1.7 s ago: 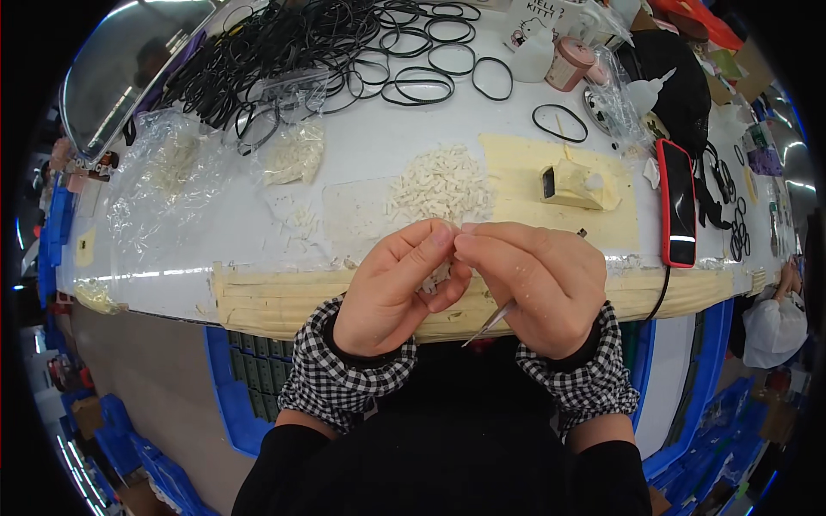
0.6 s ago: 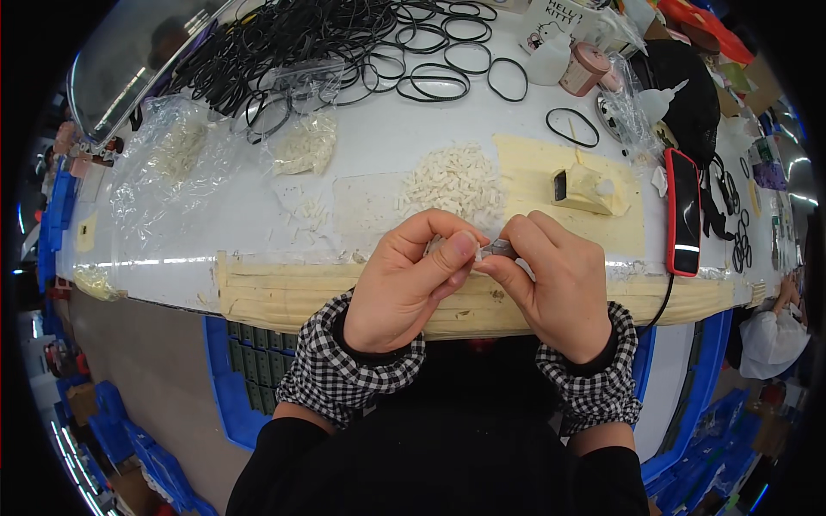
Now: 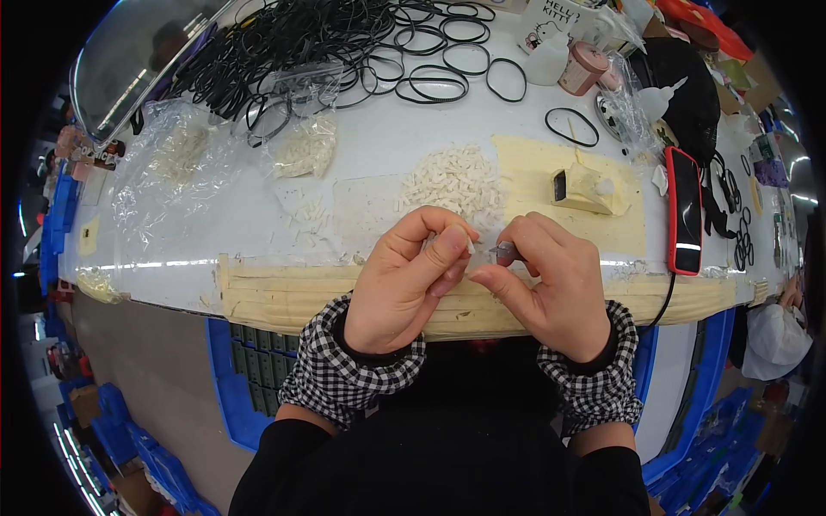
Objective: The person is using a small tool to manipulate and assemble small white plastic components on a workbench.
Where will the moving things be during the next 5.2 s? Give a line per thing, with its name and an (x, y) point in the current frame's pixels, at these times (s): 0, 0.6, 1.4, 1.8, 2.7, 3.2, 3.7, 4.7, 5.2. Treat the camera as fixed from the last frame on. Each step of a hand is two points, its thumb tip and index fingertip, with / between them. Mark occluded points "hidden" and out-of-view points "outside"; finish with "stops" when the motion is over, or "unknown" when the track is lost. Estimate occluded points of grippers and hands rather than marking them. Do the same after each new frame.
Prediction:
small metal blade tool: (505, 253) (537, 300) (496, 248) (489, 249) (541, 246) (510, 279) (508, 273) (490, 255) (490, 256)
handful of white plastic parts: (429, 241) hidden hidden hidden (438, 268) hidden hidden hidden hidden
left hand: (454, 232)/(470, 236) (465, 244)/(478, 250) (448, 226)/(461, 242) (448, 232)/(461, 245) (447, 218)/(473, 220) (454, 230)/(471, 249) (452, 226)/(462, 247) stops
right hand: (478, 271)/(508, 253) (495, 260)/(490, 241) (462, 277)/(498, 249) (461, 268)/(502, 254) (533, 251)/(536, 238) (481, 247)/(490, 233) (469, 278)/(488, 253) (464, 271)/(508, 262) (465, 271)/(510, 260)

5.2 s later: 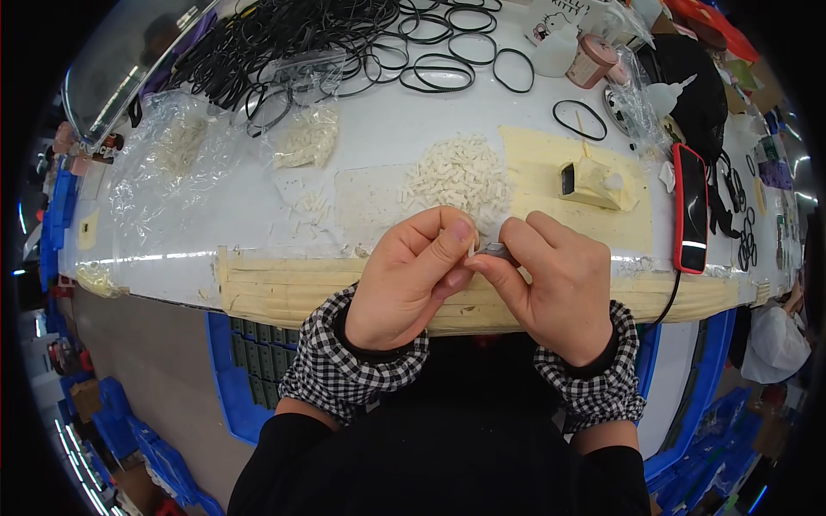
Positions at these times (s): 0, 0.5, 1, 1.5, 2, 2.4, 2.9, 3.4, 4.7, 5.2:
small metal blade tool: (496, 250) (540, 235) (528, 233) (516, 243) (498, 241) (496, 245) (585, 212) (569, 209) (529, 244) (517, 271)
handful of white plastic parts: hidden (433, 248) (439, 259) hidden hidden hidden (436, 273) (443, 271) (443, 262) (437, 261)
small white plastic piece: hidden hidden hidden hidden hidden hidden hidden hidden (500, 213) (464, 212)
left hand: (455, 216)/(469, 246) (424, 202)/(450, 212) (451, 208)/(477, 214) (461, 224)/(475, 234) (458, 222)/(470, 242) (459, 222)/(471, 244) (452, 212)/(465, 242) (448, 222)/(461, 243) (455, 207)/(485, 216) (446, 205)/(475, 220)
right hand: (470, 266)/(516, 255) (529, 238)/(537, 229) (520, 240)/(526, 223) (480, 262)/(502, 241) (472, 258)/(515, 243) (476, 260)/(518, 253) (533, 209)/(571, 219) (531, 207)/(564, 218) (516, 221)/(523, 214) (489, 222)/(492, 213)

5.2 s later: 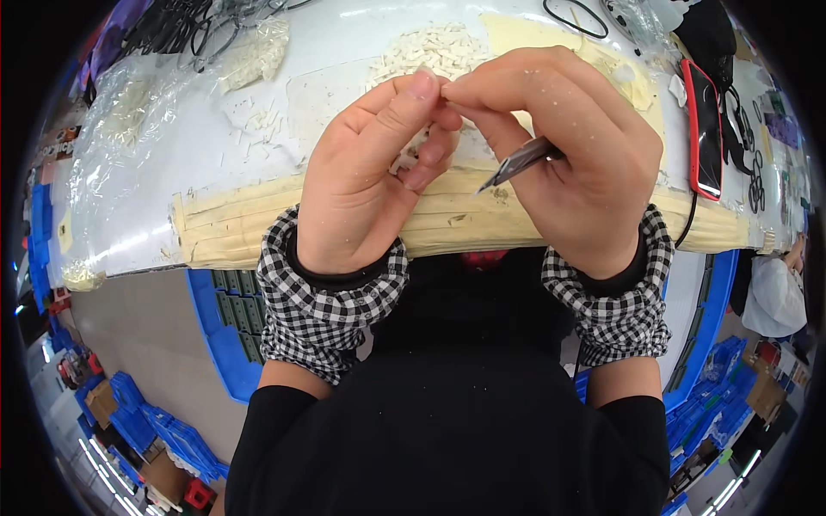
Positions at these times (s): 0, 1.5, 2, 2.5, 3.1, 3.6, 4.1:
small metal blade tool: (519, 161) (496, 140) (529, 126) (574, 157) (522, 133) (544, 123) (543, 130)
handful of white plastic parts: (410, 152) hidden (379, 141) (376, 130) (384, 141) hidden hidden
small white plastic piece: (441, 88) (471, 147) (395, 104) hidden hidden hidden hidden
left hand: (416, 80)/(456, 99) (448, 122)/(459, 142) (372, 89)/(401, 97) (347, 90)/(380, 83) (379, 88)/(413, 84) (447, 112)/(464, 114) (433, 98)/(453, 122)
right hand: (475, 102)/(478, 85) (469, 165)/(513, 146) (512, 135)/(513, 111) (564, 155)/(545, 118) (532, 129)/(526, 110) (514, 121)/(503, 98) (499, 120)/(497, 107)

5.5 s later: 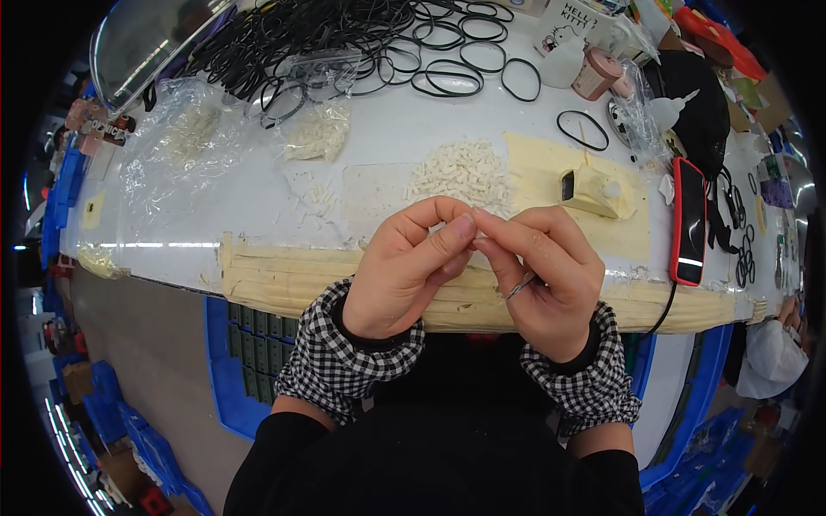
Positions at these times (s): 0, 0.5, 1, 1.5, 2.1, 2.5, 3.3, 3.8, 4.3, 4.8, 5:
small metal blade tool: (521, 285) (496, 233) (492, 236) (504, 233) (527, 233) (499, 288) (512, 315) (523, 300) (513, 262) (493, 242) (492, 243)
handful of white plastic parts: hidden (431, 269) (430, 269) (430, 266) (433, 243) hidden hidden hidden hidden hidden hidden
small white plastic piece: hidden hidden hidden hidden hidden (489, 232) (481, 241) (481, 243) (469, 239) stops
left hand: (461, 216)/(482, 227) (457, 217)/(469, 234) (455, 220)/(465, 236) (450, 217)/(462, 236) (434, 207)/(458, 210) (469, 221)/(483, 232) (463, 224)/(481, 237) (466, 231)/(481, 228) (456, 215)/(471, 231) (453, 216)/(464, 240) (452, 217)/(463, 242)
right hand: (488, 248)/(483, 213) (465, 249)/(509, 238) (467, 247)/(511, 245) (487, 239)/(523, 240) (541, 234)/(539, 219) (507, 246)/(509, 232) (494, 250)/(501, 238) (491, 256)/(502, 246) (472, 265)/(491, 243) (464, 259)/(514, 246) (464, 260)/(511, 248)

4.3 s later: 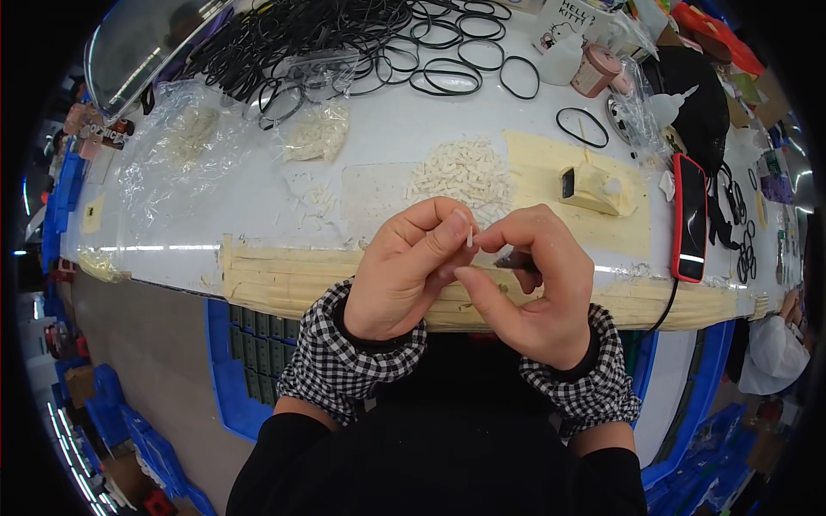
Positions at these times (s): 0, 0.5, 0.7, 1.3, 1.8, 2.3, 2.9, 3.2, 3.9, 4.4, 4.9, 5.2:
small metal blade tool: (514, 261) (494, 241) (493, 242) (493, 245) (537, 232) (529, 251) (512, 234) (500, 236) (499, 244) (519, 243) (554, 224) (520, 232)
handful of white plastic parts: hidden hidden hidden hidden (428, 239) (444, 258) hidden hidden hidden (431, 239) stops
left hand: (456, 215)/(471, 230) (453, 215)/(465, 239) (452, 217)/(463, 241) (456, 218)/(461, 245) (421, 200)/(449, 202) (459, 209)/(486, 226) (454, 218)/(470, 233) (457, 219)/(472, 231) (461, 224)/(469, 239) (424, 203)/(450, 212) (426, 199)/(455, 206) (425, 194)/(456, 205)
right hand: (472, 264)/(491, 242) (465, 258)/(515, 245) (465, 259)/(512, 247) (466, 263)/(512, 251) (531, 236)/(535, 223) (513, 238)/(516, 222) (477, 253)/(514, 234) (476, 248)/(519, 240) (475, 260)/(517, 252) (512, 251)/(521, 238) (538, 234)/(539, 221) (522, 241)/(522, 227)

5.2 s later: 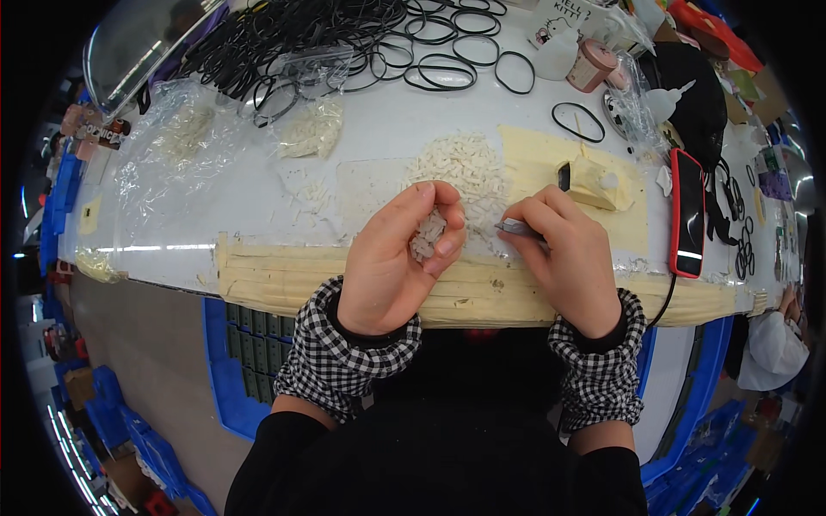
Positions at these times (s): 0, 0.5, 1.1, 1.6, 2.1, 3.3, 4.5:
small metal blade tool: (518, 227) (511, 228) (526, 221) (541, 249) (589, 272) (512, 242) (544, 233)
handful of white plastic parts: (427, 237) (365, 222) (302, 207) stops
small white plastic piece: hidden hidden hidden (494, 222) (515, 252) (487, 247) (482, 227)
left hand: (421, 188)/(452, 200) (323, 169)/(315, 173) (284, 165)/(298, 163) (387, 230)/(393, 213) (497, 246)/(509, 248) (474, 228)/(486, 235) (467, 211)/(477, 210)
right hand: (520, 236)/(520, 222) (526, 236)/(520, 218) (530, 223)/(530, 211) (520, 237)/(512, 225) (520, 261)/(522, 247) (481, 257)/(527, 249) (515, 239)/(540, 237)

